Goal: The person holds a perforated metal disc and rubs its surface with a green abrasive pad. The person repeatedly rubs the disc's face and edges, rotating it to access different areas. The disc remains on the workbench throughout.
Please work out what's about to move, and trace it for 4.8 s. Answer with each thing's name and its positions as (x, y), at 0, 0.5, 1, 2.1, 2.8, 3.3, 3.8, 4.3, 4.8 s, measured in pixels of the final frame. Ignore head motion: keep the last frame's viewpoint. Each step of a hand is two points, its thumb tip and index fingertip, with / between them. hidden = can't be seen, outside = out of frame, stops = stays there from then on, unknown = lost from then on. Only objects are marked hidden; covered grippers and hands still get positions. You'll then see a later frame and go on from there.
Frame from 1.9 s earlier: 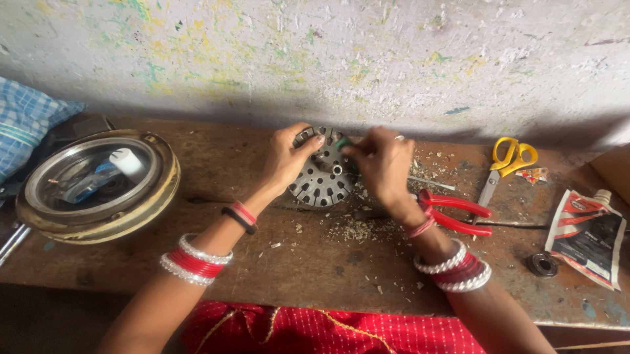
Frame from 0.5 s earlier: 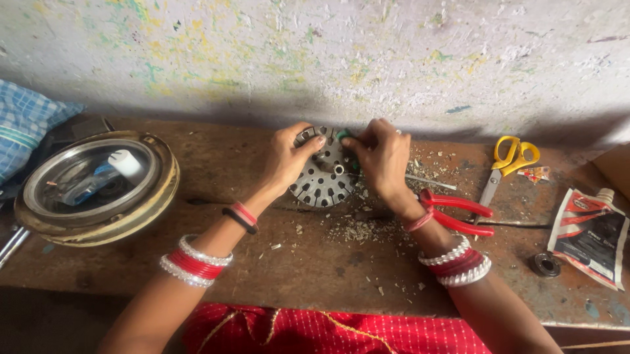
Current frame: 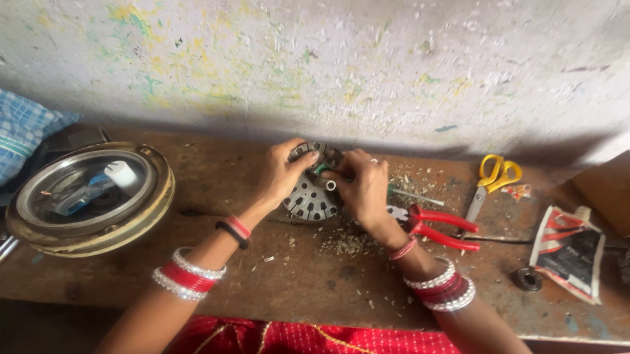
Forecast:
green abrasive pad: (322, 169) (330, 152) (318, 170) (333, 155) (330, 161) (334, 163) (324, 165) (340, 155) (322, 170)
right hand: (333, 164)/(345, 165) (333, 157)/(346, 163) (329, 167)/(346, 168) (333, 155)/(345, 160) (334, 160)/(345, 166) (334, 155)/(346, 164) (333, 161)/(346, 168) (345, 154)/(353, 162) (333, 169)/(348, 171)

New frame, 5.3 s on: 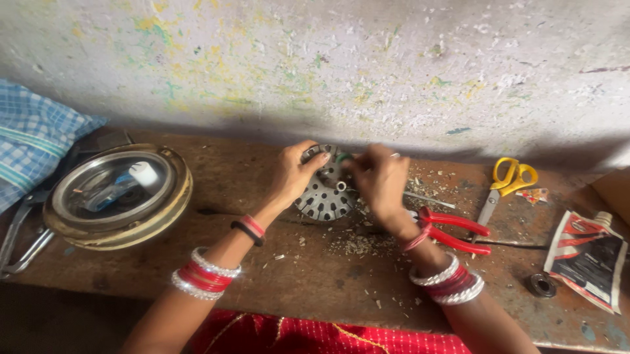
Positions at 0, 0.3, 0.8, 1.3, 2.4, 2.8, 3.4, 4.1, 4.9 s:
perforated metal disc with shaft: (325, 183) (325, 184) (328, 182) (324, 184) (333, 168) stops
green abrasive pad: (344, 158) (335, 168) (354, 157) (328, 169) (370, 146) (356, 148) (348, 149) (360, 153) (363, 154)
left hand: (325, 157)/(323, 156) (327, 154)/(327, 151) (326, 158)/(324, 156) (327, 151)/(325, 145) (330, 161)/(327, 155) (341, 176)/(336, 168) (335, 168)/(330, 162) stops
right hand: (346, 155)/(354, 162) (343, 161)/(353, 169) (356, 155)/(363, 164) (338, 163)/(353, 166) (370, 147)/(371, 156) (356, 150)/(352, 150) (350, 154)/(347, 154) (360, 155)/(362, 157) (360, 154)/(363, 157)

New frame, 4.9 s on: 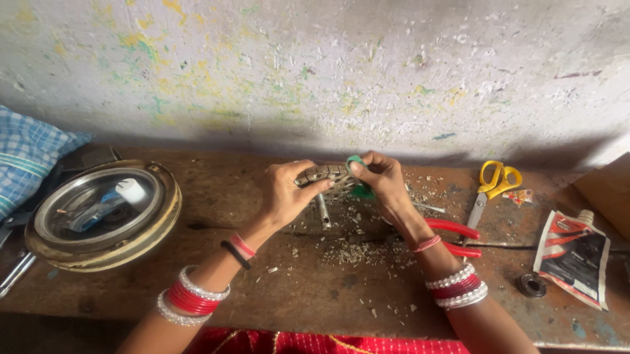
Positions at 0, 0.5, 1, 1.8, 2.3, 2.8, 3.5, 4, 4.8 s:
green abrasive pad: (354, 163) (349, 161) (343, 163) (350, 164) (339, 159) (339, 159) (357, 165) stops
left hand: (329, 181)/(324, 172) (332, 182)/(328, 174) (330, 181)/(326, 170) (328, 178)/(320, 170) (344, 182)/(340, 162) (340, 182)/(330, 169) (349, 185)/(336, 177) (345, 182)/(335, 176) (348, 192)/(343, 172)

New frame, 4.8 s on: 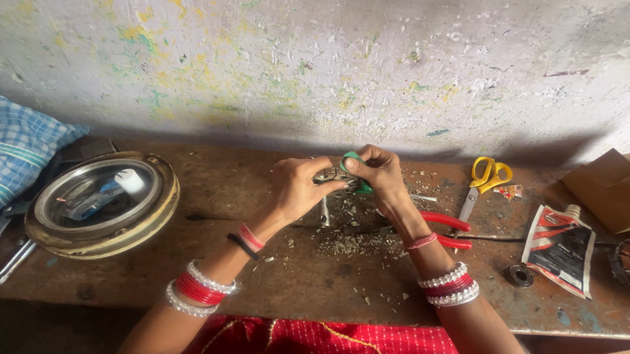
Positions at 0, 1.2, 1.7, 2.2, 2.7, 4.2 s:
green abrasive pad: (349, 160) (352, 159) (350, 159) (345, 158) (343, 156) (336, 156)
left hand: (344, 185)/(338, 165) (329, 172)/(322, 165) (334, 175)/(323, 169) stops

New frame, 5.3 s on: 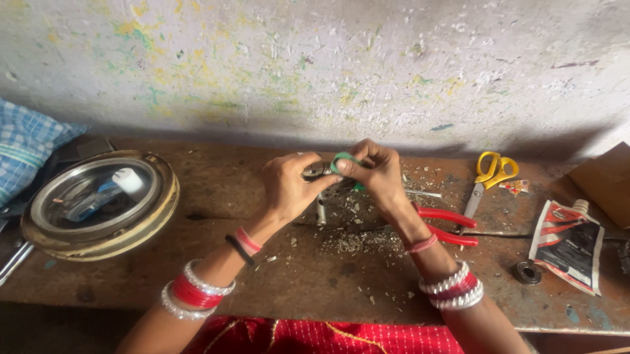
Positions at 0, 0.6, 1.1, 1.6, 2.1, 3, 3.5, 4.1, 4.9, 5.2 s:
green abrasive pad: (342, 160) (340, 162) (344, 152) (349, 160) (352, 162) (355, 167) (353, 166) (354, 159) (346, 159) (343, 162)
left hand: (337, 178)/(323, 164) (333, 177)/(319, 167) (330, 173)/(321, 163) (326, 169)/(319, 162) (326, 169)/(319, 162) (327, 170)/(320, 161) (322, 166)/(314, 162) (339, 186)/(327, 170) stops

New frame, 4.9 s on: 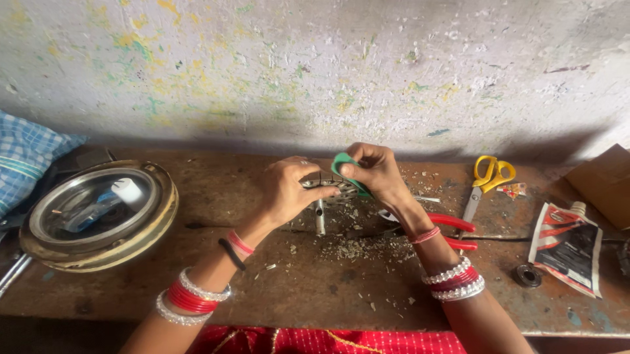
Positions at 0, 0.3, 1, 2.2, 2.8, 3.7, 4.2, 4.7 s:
green abrasive pad: (344, 165) (341, 168) (355, 173) (343, 171) (347, 169) (343, 165) (341, 165) (331, 161)
left hand: (336, 193)/(324, 177) (334, 192)/(322, 175) (329, 184)/(323, 172) (330, 192)/(318, 172) (330, 190)/(322, 177) (328, 176)/(316, 169) (332, 181)/(312, 161) (330, 182)/(317, 167)
right hand: (344, 169)/(349, 170) (340, 173)/(347, 172) (349, 175)/(355, 175) (344, 177)/(351, 175) (347, 175)/(356, 178) (341, 168)/(340, 167) (339, 167)/(341, 170) (333, 166)/(335, 167)

